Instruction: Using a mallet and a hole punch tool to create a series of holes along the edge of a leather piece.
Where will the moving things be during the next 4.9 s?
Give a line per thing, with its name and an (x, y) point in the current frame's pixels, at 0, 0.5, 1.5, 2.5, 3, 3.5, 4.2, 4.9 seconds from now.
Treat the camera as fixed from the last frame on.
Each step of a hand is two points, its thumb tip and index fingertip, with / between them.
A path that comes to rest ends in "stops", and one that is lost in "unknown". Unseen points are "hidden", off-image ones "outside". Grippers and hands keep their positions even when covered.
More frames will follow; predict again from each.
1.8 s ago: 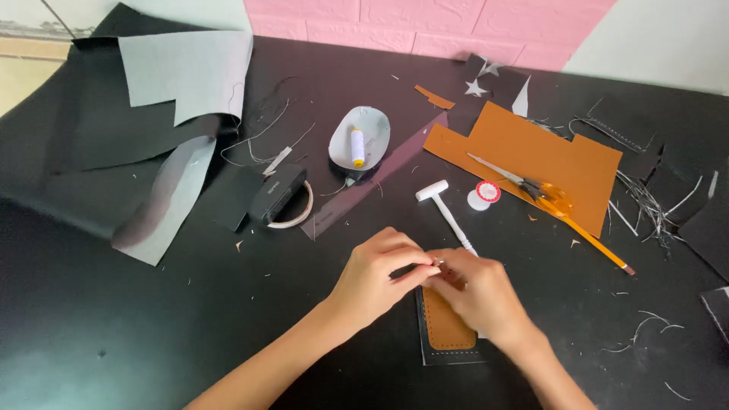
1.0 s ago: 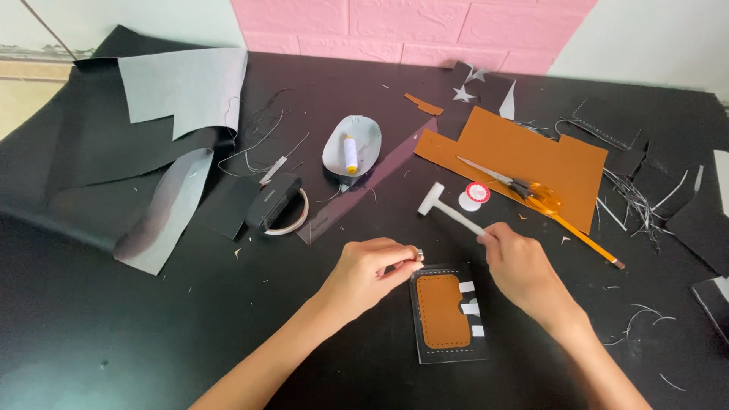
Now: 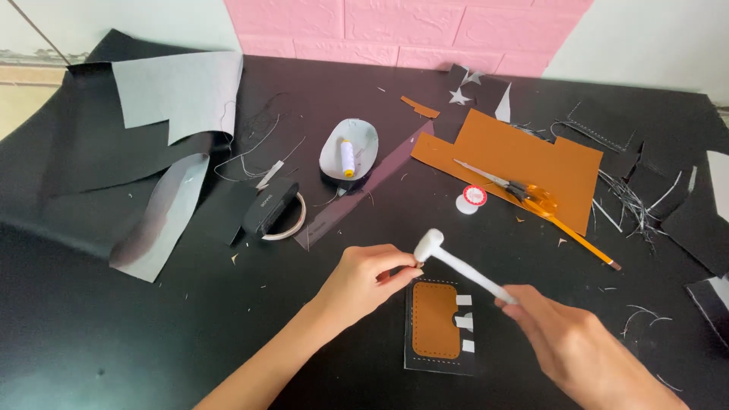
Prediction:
white mallet: (461, 268) (500, 268) (672, 256) (465, 273) (551, 262) (544, 211) (434, 205) (434, 205)
metal hole punch tool: (418, 265) (419, 265) (419, 264) (417, 265) (418, 264) (417, 265) (420, 266) (430, 241)
tan and black leather card holder piece: (439, 323) (439, 323) (439, 323) (439, 323) (439, 323) (439, 323) (439, 323) (448, 296)
left hand: (416, 276)/(417, 268) (417, 274)/(417, 270) (418, 274)/(420, 267) (416, 273)/(417, 267) (416, 273)/(418, 266) (416, 275)/(414, 271) (418, 270)/(417, 261) (453, 349)/(446, 308)
right hand: (510, 320)/(497, 304) (569, 327)/(548, 309) (653, 325)/(625, 314) (511, 328)/(513, 315) (567, 324)/(560, 314) (562, 272)/(546, 279) (409, 288)/(410, 280) (421, 253)/(425, 257)

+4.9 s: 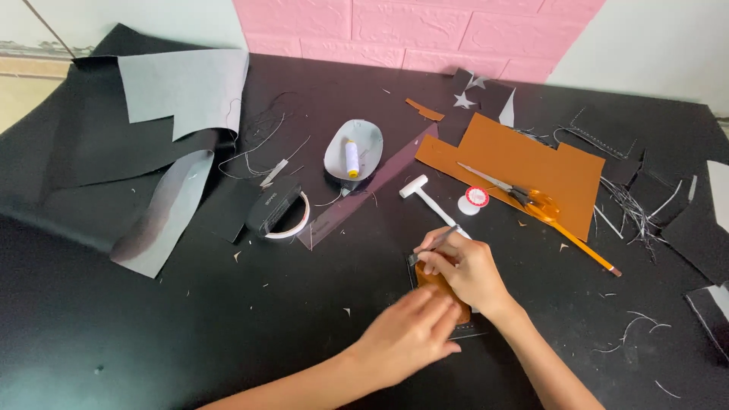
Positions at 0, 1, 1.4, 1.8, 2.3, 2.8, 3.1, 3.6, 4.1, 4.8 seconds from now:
left hand: (455, 351)/(449, 311) (440, 333)/(425, 297) (440, 333)/(429, 300) (440, 332)/(430, 304) (439, 331)/(430, 303) (440, 331)/(430, 303) (439, 331)/(429, 304) (440, 330)/(430, 303) (440, 330)/(430, 303) (429, 247)/(428, 238)

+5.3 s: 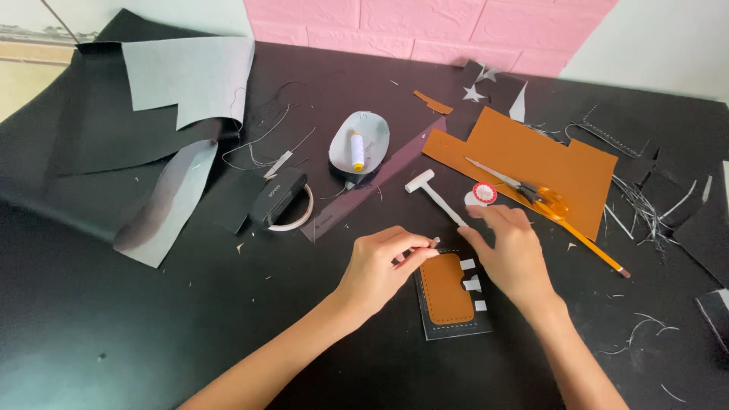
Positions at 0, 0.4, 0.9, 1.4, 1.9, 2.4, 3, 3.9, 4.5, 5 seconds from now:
white mallet: (445, 207) (461, 189) (476, 257) (472, 258) (669, 231) (486, 267) (471, 257) (485, 249) (494, 246) (478, 253)
right hand: (465, 230)/(469, 214) (496, 215)/(495, 214) (536, 302)/(524, 310) (526, 309)/(534, 310) (631, 306)/(622, 296) (569, 336)/(541, 315) (519, 312)/(533, 314) (555, 305)/(549, 305) (561, 313)/(547, 301) (531, 312)/(537, 311)

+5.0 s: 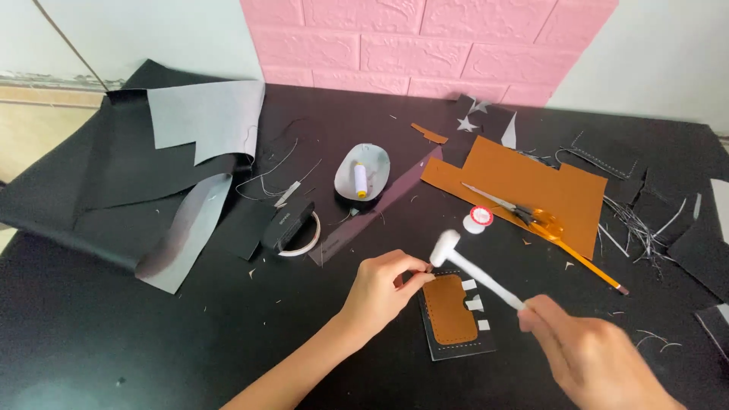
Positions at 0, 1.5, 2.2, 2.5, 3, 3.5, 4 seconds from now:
white mallet: (476, 272) (501, 231) (433, 230) stops
metal hole punch tool: (429, 270) (432, 275) (432, 270) (437, 272) (444, 272) stops
left hand: (430, 276)/(427, 272) (432, 282)/(428, 277) (411, 284)/(412, 282) (401, 283)/(401, 292) (399, 286)/(399, 294) (399, 288)/(403, 295) (396, 286)/(409, 288)
right hand: (530, 328)/(535, 327) (533, 281)/(522, 289) (417, 280)/(421, 278) (421, 281)/(422, 281) (424, 280)/(426, 277) stops

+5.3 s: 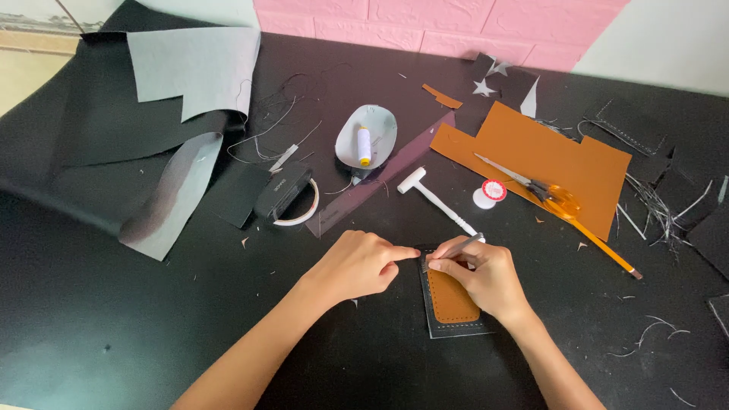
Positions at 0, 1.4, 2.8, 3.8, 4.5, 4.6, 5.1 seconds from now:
white mallet: (441, 205) (441, 205) (441, 205) (441, 205) (442, 204) (443, 198) (488, 253)
metal hole punch tool: (453, 249) (451, 248) (449, 243) (446, 253) (440, 250) stops
left hand: (388, 260)/(415, 252) (390, 259)/(413, 252) (391, 264)/(412, 266) (438, 252)/(447, 229) (435, 257)/(443, 252) (434, 257)/(442, 250) (439, 261)/(436, 254)
right hand: (431, 263)/(432, 257) (431, 263)/(427, 256) (430, 263)/(426, 257) (429, 263)/(431, 266) (457, 221)/(463, 216) (465, 211)/(470, 211) (533, 297)/(519, 305)

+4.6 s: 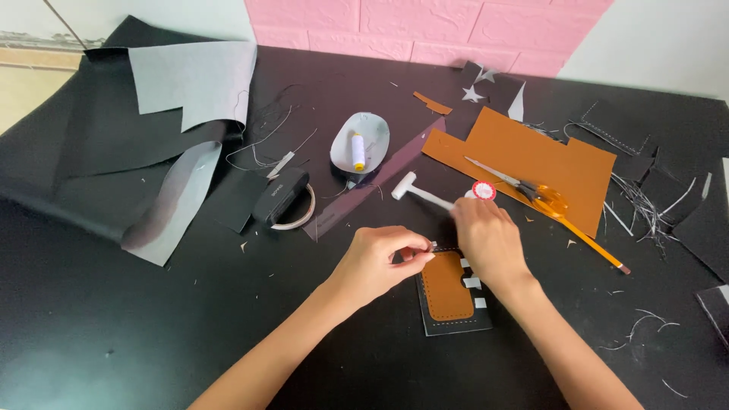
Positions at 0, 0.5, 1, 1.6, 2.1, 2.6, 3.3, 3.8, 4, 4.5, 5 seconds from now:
white mallet: (435, 200) (478, 251) (515, 251) (498, 254) (485, 253) (489, 255) (586, 229) (597, 228) (550, 232) (520, 239) (495, 245)
right hand: (456, 212)/(461, 212) (520, 291)/(508, 300) (570, 310)/(558, 295) (554, 307)/(536, 290) (537, 308)/(519, 287) (539, 310)/(522, 283) (596, 295)/(575, 282) (599, 295)/(581, 280) (593, 293)/(572, 284) (570, 299)/(561, 278) (550, 300)/(539, 276)

